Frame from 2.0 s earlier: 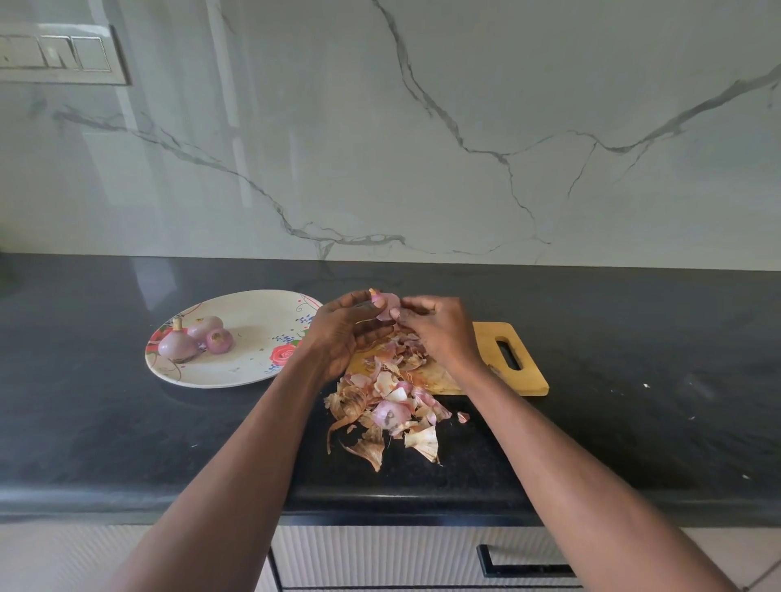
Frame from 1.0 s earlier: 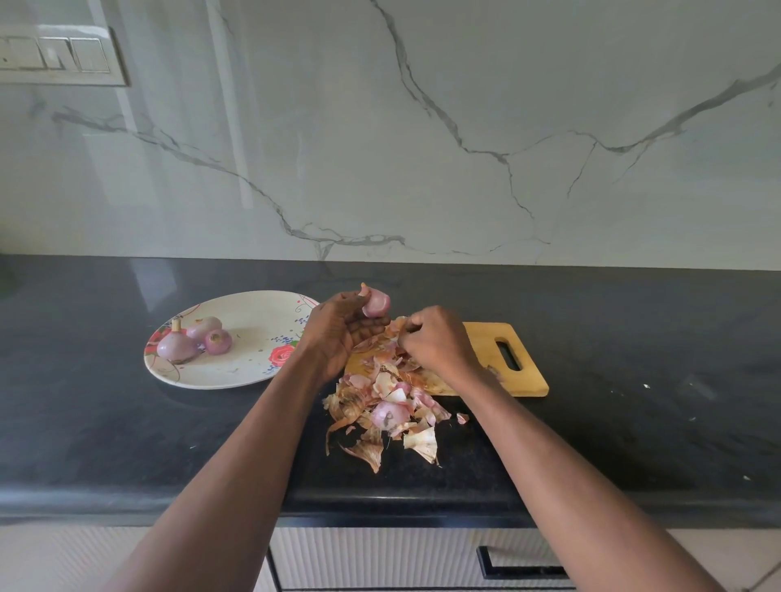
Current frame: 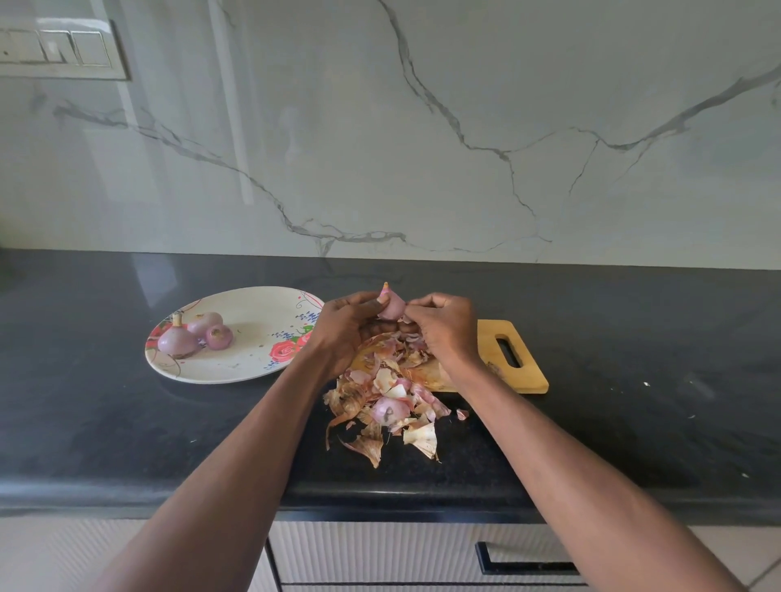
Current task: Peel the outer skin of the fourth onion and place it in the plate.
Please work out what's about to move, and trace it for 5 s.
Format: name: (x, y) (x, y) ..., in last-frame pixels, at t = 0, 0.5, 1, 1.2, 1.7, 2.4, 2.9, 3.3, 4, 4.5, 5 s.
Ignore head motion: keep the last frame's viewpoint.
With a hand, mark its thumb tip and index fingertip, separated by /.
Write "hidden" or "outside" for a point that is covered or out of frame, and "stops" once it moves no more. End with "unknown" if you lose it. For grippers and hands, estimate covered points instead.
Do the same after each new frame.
left hand: (387, 303)/(392, 304) (377, 297)/(383, 299) (380, 302)/(385, 302) (388, 308)/(393, 307) (389, 307)/(395, 305) (385, 305)/(391, 307) (373, 301)/(376, 297) (382, 308)/(385, 301) (390, 309)/(396, 306) (376, 304)/(384, 301) (378, 303)/(384, 300)
right hand: (403, 315)/(403, 314) (413, 309)/(407, 308) (390, 308)/(396, 300) (379, 306)/(388, 315) (394, 314)/(401, 315) (400, 312)/(400, 315) (399, 331)/(397, 338) (397, 304)/(400, 302) (393, 308)/(399, 315) (407, 314)/(406, 310) (389, 311)/(399, 308)

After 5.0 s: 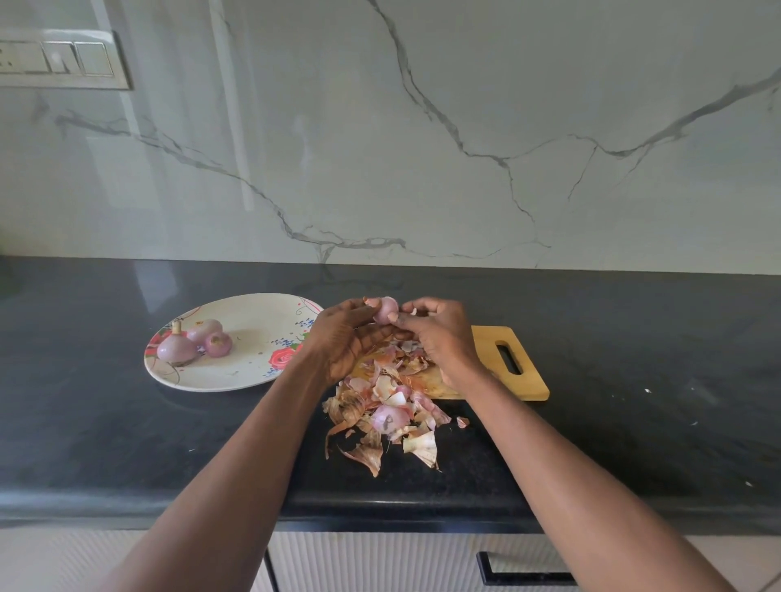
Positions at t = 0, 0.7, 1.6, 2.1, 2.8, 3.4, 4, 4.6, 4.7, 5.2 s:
left hand: (378, 310)/(384, 307) (380, 308)/(386, 315) (397, 327)/(395, 311) (383, 313)/(391, 305) (372, 303)/(375, 296) (388, 315)/(392, 304) (383, 309)/(387, 305) (367, 303)/(374, 303) (368, 302)/(372, 303) (379, 306)/(384, 311)
right hand: (388, 317)/(398, 315) (405, 325)/(406, 321) (389, 315)/(397, 326) (407, 317)/(407, 318) (395, 344)/(406, 356) (387, 318)/(397, 316) (409, 309)/(407, 313) (406, 318)/(400, 322) (398, 326)/(400, 341) (396, 318)/(394, 306)

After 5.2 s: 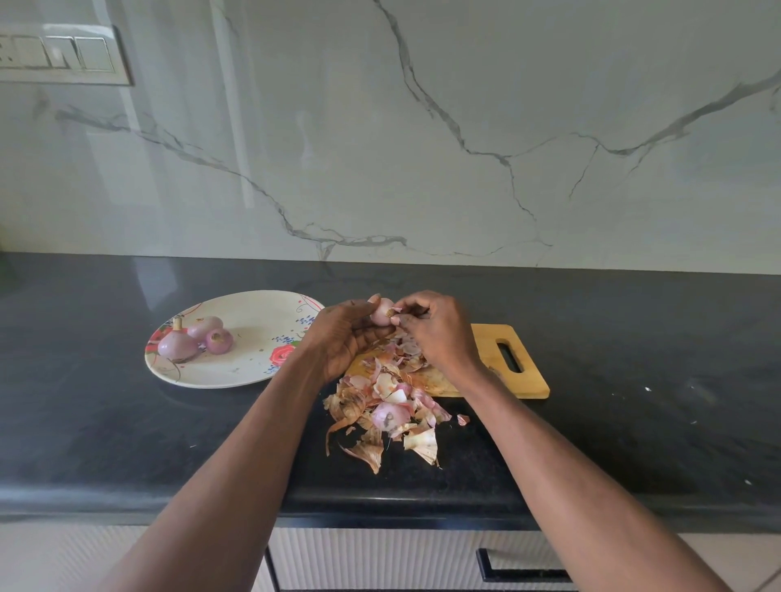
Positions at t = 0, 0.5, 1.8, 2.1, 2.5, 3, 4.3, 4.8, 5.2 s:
left hand: (380, 304)/(385, 309) (375, 302)/(380, 304) (383, 296)/(373, 305) (389, 299)/(376, 306) (398, 306)/(384, 309) (381, 294)/(372, 304) (399, 310)/(386, 308) (372, 287)/(384, 301) (387, 296)/(380, 305)
right hand: (396, 316)/(395, 304) (395, 313)/(392, 312) (391, 312)/(394, 297) (400, 310)/(396, 311) (389, 318)/(399, 326) (398, 310)/(396, 303) (404, 311)/(409, 323) (403, 299)/(404, 299) (403, 307)/(400, 315)

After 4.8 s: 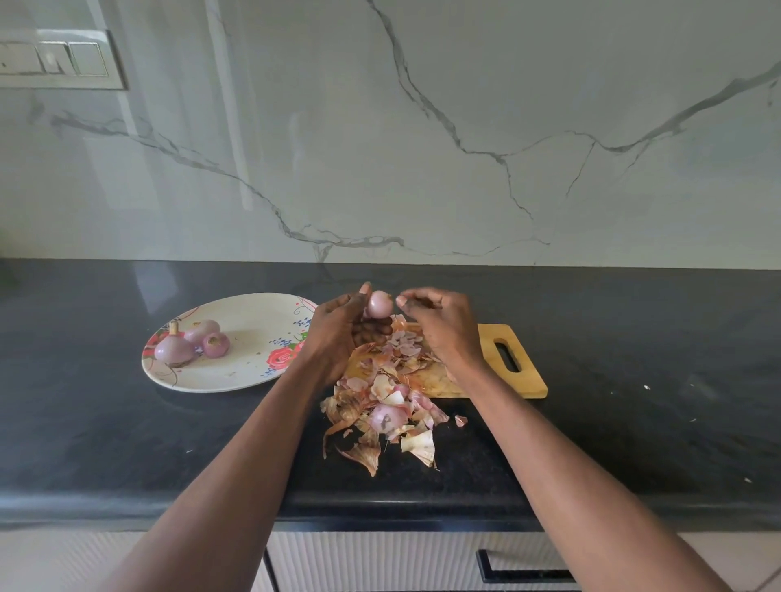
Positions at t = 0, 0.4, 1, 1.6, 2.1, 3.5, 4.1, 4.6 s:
small red onion: (379, 304) (385, 311) (370, 298) (379, 297) (367, 295) (387, 298) (238, 308) (217, 314)
left hand: (368, 289)/(380, 302) (383, 297)/(376, 306) (361, 290)/(366, 299) (366, 294)/(376, 293) (355, 291)/(363, 295) (369, 292)/(382, 300) (120, 326)/(131, 319) (140, 321)/(149, 322)
right hand: (400, 300)/(400, 300) (400, 308)/(397, 316) (392, 304)/(394, 322) (404, 307)/(398, 305) (413, 325)/(406, 318) (375, 306)/(382, 297) (235, 321)/(248, 307) (225, 311)/(231, 324)

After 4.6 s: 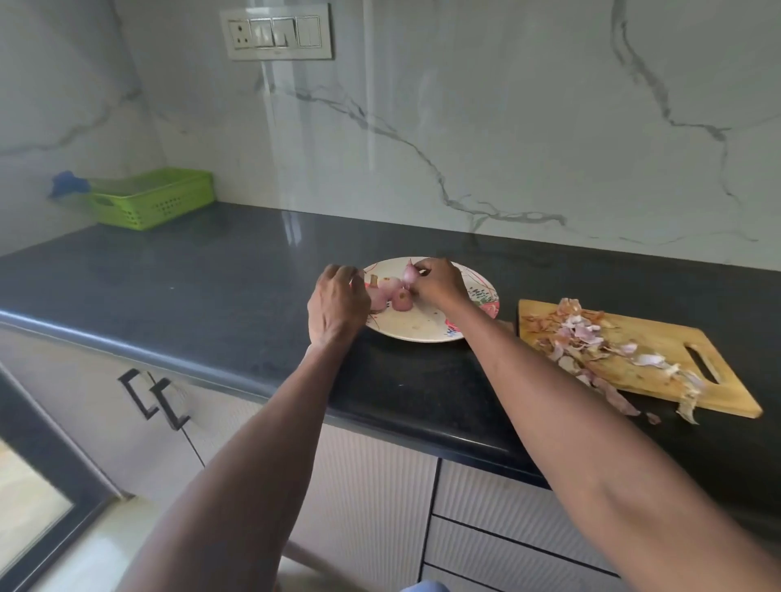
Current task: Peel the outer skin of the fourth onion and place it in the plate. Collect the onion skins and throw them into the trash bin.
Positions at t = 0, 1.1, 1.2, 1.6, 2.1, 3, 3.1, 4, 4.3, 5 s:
small red onion: (411, 275) (392, 275) stops
wooden cutting board: (628, 354) (628, 354) (628, 354) (626, 351) (632, 325) (631, 296) (633, 290) (632, 281) (677, 262) outside
left hand: (353, 272)/(354, 273) (521, 309)/(529, 323) (523, 318)/(522, 329) (535, 322)/(533, 335) (532, 319)/(540, 327) (534, 276)/(520, 273) (536, 270)/(523, 271) (544, 279)/(521, 263) (571, 268)/(551, 258) (753, 338)/(735, 340)
right hand: (410, 271)/(412, 283) (645, 307)/(626, 299) (685, 334)/(674, 338) (709, 361)/(717, 365) (705, 348)/(736, 339) (708, 326)/(752, 296) (717, 324)/(749, 294) (714, 320)/(761, 281) outside outside

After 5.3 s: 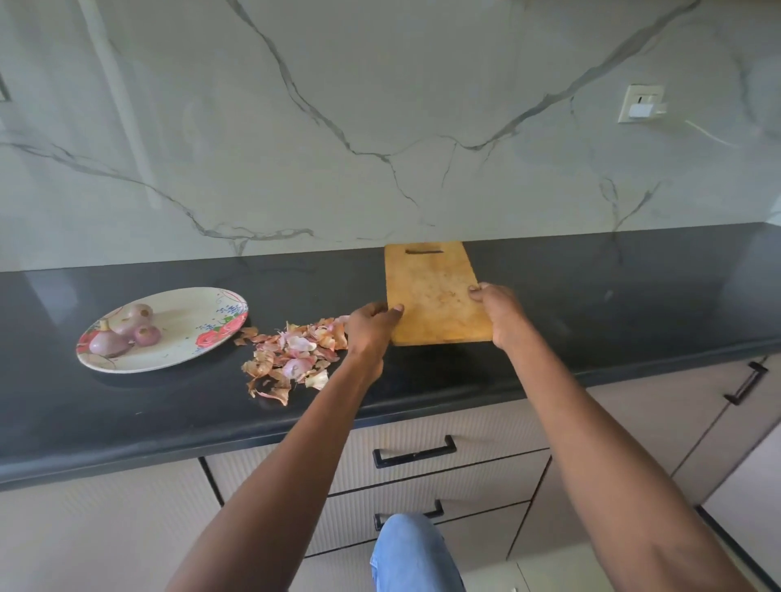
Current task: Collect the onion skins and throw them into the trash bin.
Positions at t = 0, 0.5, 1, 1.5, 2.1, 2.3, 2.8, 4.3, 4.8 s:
wooden cutting board: (434, 290) (439, 314) (434, 317) (441, 317) stops
pile of onion skins: (294, 355) (294, 355) (294, 355) (294, 355) (304, 354) (303, 354) (294, 349) (242, 351) outside
left hand: (398, 308)/(393, 309) (409, 336)/(404, 322) (400, 323)/(399, 301) (257, 340)/(258, 337) (280, 323)/(282, 331) (274, 309)/(289, 312) (246, 319)/(264, 330) (247, 322)/(254, 309) outside
right hand: (470, 289)/(471, 286) (471, 313)/(474, 325) (453, 310)/(464, 292) (341, 311)/(360, 302) (329, 318)/(345, 306) (307, 328)/(328, 298) (292, 361)/(297, 348) (238, 303)/(234, 305) outside

